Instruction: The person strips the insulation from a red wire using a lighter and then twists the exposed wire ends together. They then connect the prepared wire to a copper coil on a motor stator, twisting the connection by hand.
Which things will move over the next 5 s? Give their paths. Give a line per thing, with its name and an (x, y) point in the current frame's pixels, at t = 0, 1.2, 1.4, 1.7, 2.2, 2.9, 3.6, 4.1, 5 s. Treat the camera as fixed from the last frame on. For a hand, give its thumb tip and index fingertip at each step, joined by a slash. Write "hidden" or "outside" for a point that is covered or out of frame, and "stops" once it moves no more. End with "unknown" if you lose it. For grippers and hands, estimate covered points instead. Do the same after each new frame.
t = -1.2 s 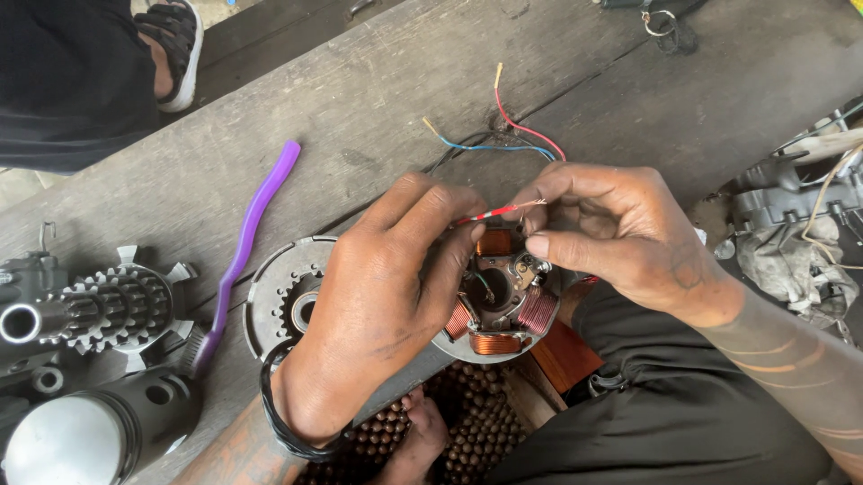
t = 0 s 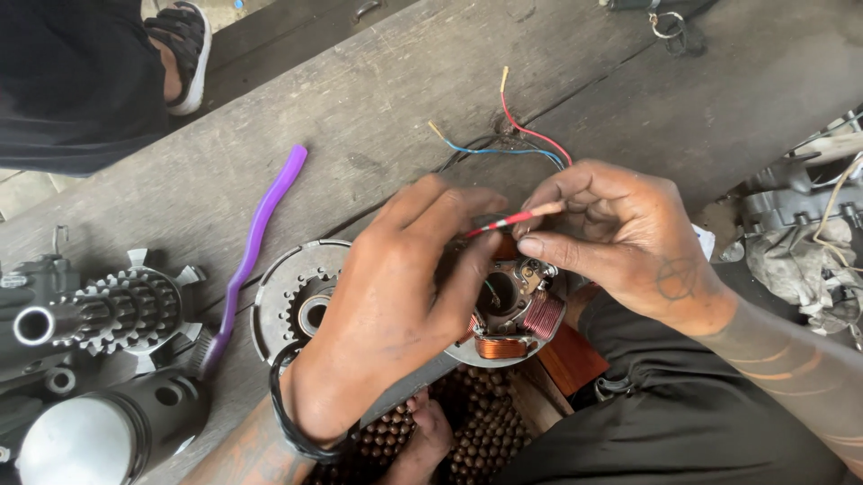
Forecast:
short red wire with stripped end: (511, 220) (522, 219) (522, 220) (513, 214) (523, 217) (535, 234) (511, 232) (543, 242) (514, 238)
left hand: (487, 251)/(505, 208) (524, 234)/(516, 220) (518, 238)/(518, 223) (507, 238)/(519, 217) (486, 240)/(511, 215) (519, 250)/(532, 227) (528, 250)/(529, 235) (524, 257)/(542, 240) (527, 260)/(537, 239)
right hand: (535, 253)/(534, 218) (533, 251)/(539, 234) (528, 252)/(541, 233) (527, 248)/(535, 231) (530, 253)/(536, 240) (539, 258)/(541, 244) (561, 271)/(584, 229) (557, 267)/(578, 236) (554, 260)/(573, 237)

